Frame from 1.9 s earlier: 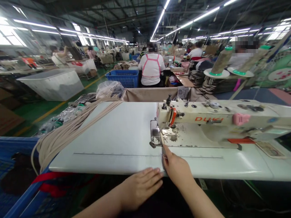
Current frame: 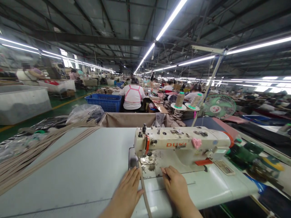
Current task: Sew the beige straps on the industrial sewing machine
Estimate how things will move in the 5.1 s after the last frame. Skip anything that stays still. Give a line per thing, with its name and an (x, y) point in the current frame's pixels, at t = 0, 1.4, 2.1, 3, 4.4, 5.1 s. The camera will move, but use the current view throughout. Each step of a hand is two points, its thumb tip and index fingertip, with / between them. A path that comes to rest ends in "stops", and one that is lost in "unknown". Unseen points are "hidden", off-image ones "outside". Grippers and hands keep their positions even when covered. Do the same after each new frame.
beige strap: (143, 183) (142, 188) (142, 174) (141, 170) (137, 159) (131, 149)
small dark thread snips: (165, 174) (163, 180) (162, 181) (162, 181) (162, 177) (163, 177)
left hand: (142, 187)/(142, 170) (142, 195)/(141, 173) (143, 196)/(143, 172) (141, 193)/(142, 174) (139, 172)/(140, 163) unknown
right hand: (164, 169)/(165, 177) (162, 178)/(163, 181) (162, 178)/(163, 181) (162, 178)/(163, 181) stops

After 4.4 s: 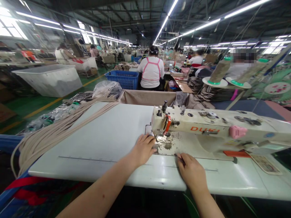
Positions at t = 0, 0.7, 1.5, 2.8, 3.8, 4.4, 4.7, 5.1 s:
beige strap: (154, 137) (148, 127) (142, 117) (151, 161) (151, 168) (150, 165) (153, 166) (154, 168)
small dark thread snips: (179, 158) (180, 158) (180, 160) hidden hidden outside outside outside
right hand: (178, 155)/(180, 160) (179, 157)/(180, 160) (180, 157)/(180, 160) outside unknown

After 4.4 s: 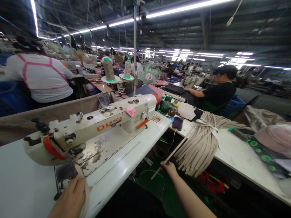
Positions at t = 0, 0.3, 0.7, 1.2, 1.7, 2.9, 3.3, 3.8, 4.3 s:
beige strap: (86, 193) (87, 191) (89, 192) (87, 190) (88, 191) (88, 185) (81, 173) (78, 167) (70, 163)
beige strap: (177, 148) (181, 143) (179, 143) (177, 143) (157, 153) (113, 180) (108, 183) (104, 184) (103, 183)
small dark thread snips: (166, 162) (177, 152) (172, 153) (170, 149) (148, 157) hidden hidden hidden hidden
left hand: (83, 185)/(84, 178) (86, 184)/(86, 179) (86, 184)/(87, 179) (73, 191)/(84, 177) (76, 190)/(85, 177) (74, 191)/(85, 176) (75, 189)/(85, 177) (72, 188)/(84, 172) (74, 177)/(79, 169)
right hand: (163, 155)/(165, 160) (168, 149)/(169, 153) (166, 148)/(164, 151) (166, 144)/(162, 148) (143, 155)/(141, 154) (119, 195)/(126, 190) (118, 195)/(123, 196) (115, 192)/(119, 197) (113, 193)/(111, 194)

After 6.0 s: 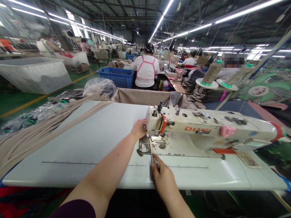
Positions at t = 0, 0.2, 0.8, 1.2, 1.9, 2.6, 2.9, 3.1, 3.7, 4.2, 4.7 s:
beige strap: (147, 115) (147, 114) (140, 114) (128, 117) (119, 122) (94, 125) (54, 130) (54, 132) (64, 127) hidden hidden
beige strap: (151, 154) (152, 154) (153, 158) (148, 147) (148, 147) (150, 146) (149, 142) (149, 142) (150, 145) (151, 149) (155, 173)
small dark thread snips: (156, 163) (156, 163) (159, 159) (140, 154) (133, 151) (151, 162) (152, 161) (153, 162) (153, 162) (152, 166) (171, 163)
left hand: (149, 128)/(152, 124) (149, 128)/(152, 124) (143, 123)/(142, 125) (132, 134)/(130, 135) (118, 151)/(117, 151) (53, 150)/(60, 147) outside outside outside (133, 157)/(137, 146) (151, 159)/(151, 147)
right hand: (154, 163)/(152, 154) (154, 162)/(152, 153) (157, 158)/(156, 154) (142, 152)/(138, 156) (132, 148)/(133, 154) (154, 162)/(152, 150) (152, 160)/(151, 148) (152, 159)/(152, 148) (153, 161)/(152, 149) (154, 164)/(152, 151) (169, 161)/(167, 152)

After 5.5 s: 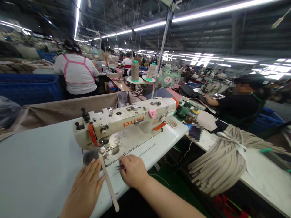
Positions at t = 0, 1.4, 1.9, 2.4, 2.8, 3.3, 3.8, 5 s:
beige strap: (107, 177) (96, 153) (94, 151) (88, 137) (79, 130) (70, 133) (63, 142) (106, 177)
left hand: (105, 178)/(102, 161) (104, 168)/(101, 155) (102, 164)/(100, 152) (92, 152)/(98, 146) (97, 142)/(102, 135) (93, 149)/(95, 149) (92, 156)/(94, 157) (102, 173)/(103, 162)

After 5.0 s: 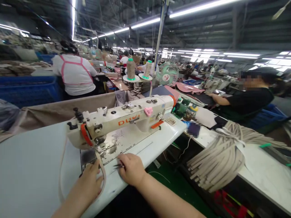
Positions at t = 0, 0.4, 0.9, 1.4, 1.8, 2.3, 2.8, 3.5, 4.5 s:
beige strap: (103, 176) (102, 178) (101, 182) (101, 181) (101, 180) (102, 183) (103, 181) (104, 182) (106, 181)
beige strap: hidden hidden hidden (204, 151) (190, 154) (191, 151) (188, 149) (143, 149) (127, 157)
small dark thread snips: (119, 165) (159, 164) (192, 162) (193, 156) (179, 165) (182, 159) (183, 154) (149, 163) (135, 170)
left hand: (100, 171)/(101, 161) (104, 172)/(101, 164) (101, 172)/(102, 167) (101, 173)/(103, 169) (101, 171)/(102, 166) stops
right hand: (123, 165)/(118, 160) (167, 152)/(162, 152) (189, 161)/(192, 158) (189, 153)/(192, 155) (175, 159)/(175, 164) (177, 155)/(175, 157) (179, 148)/(175, 152) (144, 163)/(144, 164) (131, 169)/(129, 172)

